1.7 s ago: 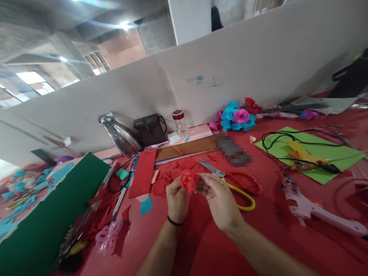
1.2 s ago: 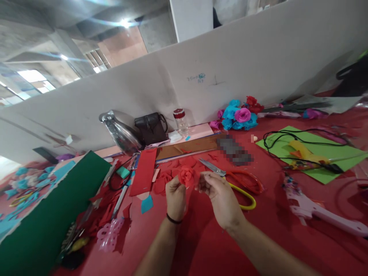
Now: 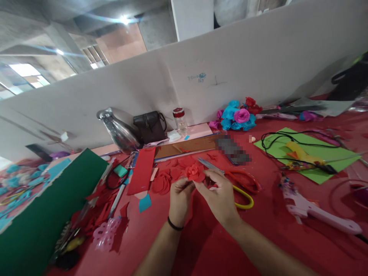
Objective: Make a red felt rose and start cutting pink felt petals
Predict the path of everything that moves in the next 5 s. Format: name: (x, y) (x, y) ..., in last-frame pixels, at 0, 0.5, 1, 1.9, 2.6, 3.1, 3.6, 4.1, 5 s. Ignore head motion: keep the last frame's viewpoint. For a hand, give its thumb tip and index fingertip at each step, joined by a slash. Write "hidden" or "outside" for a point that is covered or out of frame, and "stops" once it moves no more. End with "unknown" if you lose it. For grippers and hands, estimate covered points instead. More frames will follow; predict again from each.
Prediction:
red felt rose: (195, 172) (190, 175) (190, 173) (192, 170) (191, 170) (190, 173) (187, 174) (188, 174) (184, 174)
left hand: (200, 182)/(201, 179) (196, 179)/(195, 182) (197, 179)/(195, 185) (196, 182)/(194, 183) (196, 180)/(194, 178) (193, 181)/(191, 178) (189, 177)/(186, 174) stops
right hand: (196, 180)/(197, 181) (200, 182)/(195, 176) (208, 167)/(195, 176) (195, 179)/(199, 175) (193, 181)/(194, 178) (196, 185)/(198, 178) (193, 181)/(194, 186) (193, 182)/(194, 189) (201, 182)/(203, 184)

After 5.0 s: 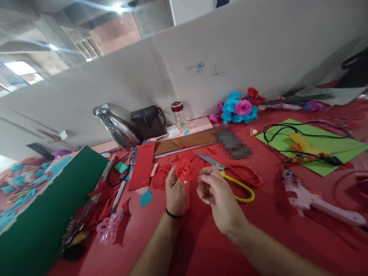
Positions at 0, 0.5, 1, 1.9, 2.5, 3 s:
red felt rose: (183, 169) (185, 171) (190, 175) (191, 175) (193, 175) (183, 170)
left hand: (189, 173)/(185, 167) (192, 174)/(189, 171) (194, 176)/(192, 172) (196, 175)/(194, 172) (197, 176)/(194, 172) (195, 173)/(190, 171)
right hand: (200, 177)/(202, 179) (203, 174)/(199, 175) (200, 173)/(200, 172) (205, 169)/(202, 172) (202, 170)/(201, 179) (205, 169)/(206, 174)

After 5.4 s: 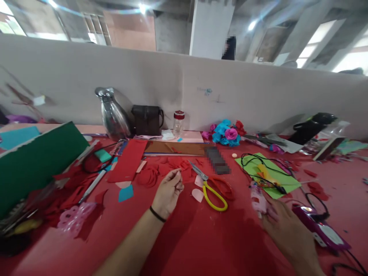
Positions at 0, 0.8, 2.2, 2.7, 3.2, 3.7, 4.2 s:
pink hot glue gun: hidden (207, 194) (237, 201) (262, 207) stops
left hand: (184, 174)/(180, 172) (183, 175)/(183, 169) (180, 174)/(179, 171) (185, 176)/(181, 171) (190, 179)/(186, 173) (189, 176)/(187, 177) (190, 177)/(189, 177)

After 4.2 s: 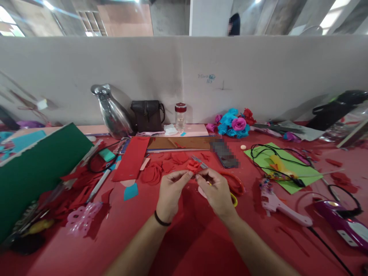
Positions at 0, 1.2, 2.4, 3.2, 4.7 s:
red felt rose: (194, 167) (198, 176) (197, 179) (191, 167) (199, 181)
left hand: (194, 174)/(193, 173) (189, 185)/(201, 173) (182, 178)/(182, 158) (196, 176)/(190, 177) (201, 186)/(204, 184)
right hand: (197, 177)/(197, 181) (197, 176)/(199, 180) (200, 183)/(196, 179) (198, 178)/(195, 179) (209, 172)/(206, 168)

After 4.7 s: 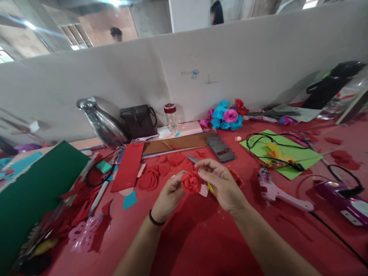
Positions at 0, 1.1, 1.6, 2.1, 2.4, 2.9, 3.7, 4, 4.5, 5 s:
red felt rose: (191, 182) (183, 168) (173, 164) (175, 165) (177, 166) stops
pink hot glue gun: (277, 192) (277, 192) (275, 191) (262, 181) (223, 183) (221, 182) (225, 182) stops
left hand: (193, 187)/(197, 184) (185, 175)/(182, 177) (177, 172)/(176, 174) (177, 173)/(177, 177) (179, 174)/(179, 179) (178, 174)/(179, 178) (177, 175)/(179, 177) (177, 174)/(178, 176) (178, 176)/(179, 177) (179, 176)/(179, 178)
right hand: (199, 172)/(197, 168) (222, 172)/(220, 169) (288, 201)/(283, 193) (244, 190)/(241, 185) (208, 196)/(209, 195) (205, 194)/(206, 190) (208, 193)/(207, 185) (210, 194)/(207, 190) (206, 193)/(205, 185) (205, 192)/(205, 187)

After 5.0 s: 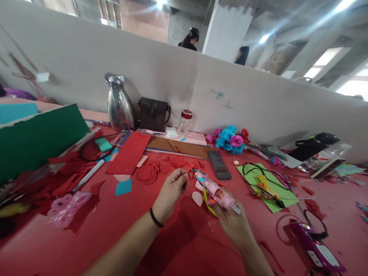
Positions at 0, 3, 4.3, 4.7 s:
red felt rose: (190, 169) hidden (205, 176) (204, 176)
pink hot glue gun: (220, 195) (260, 215) stops

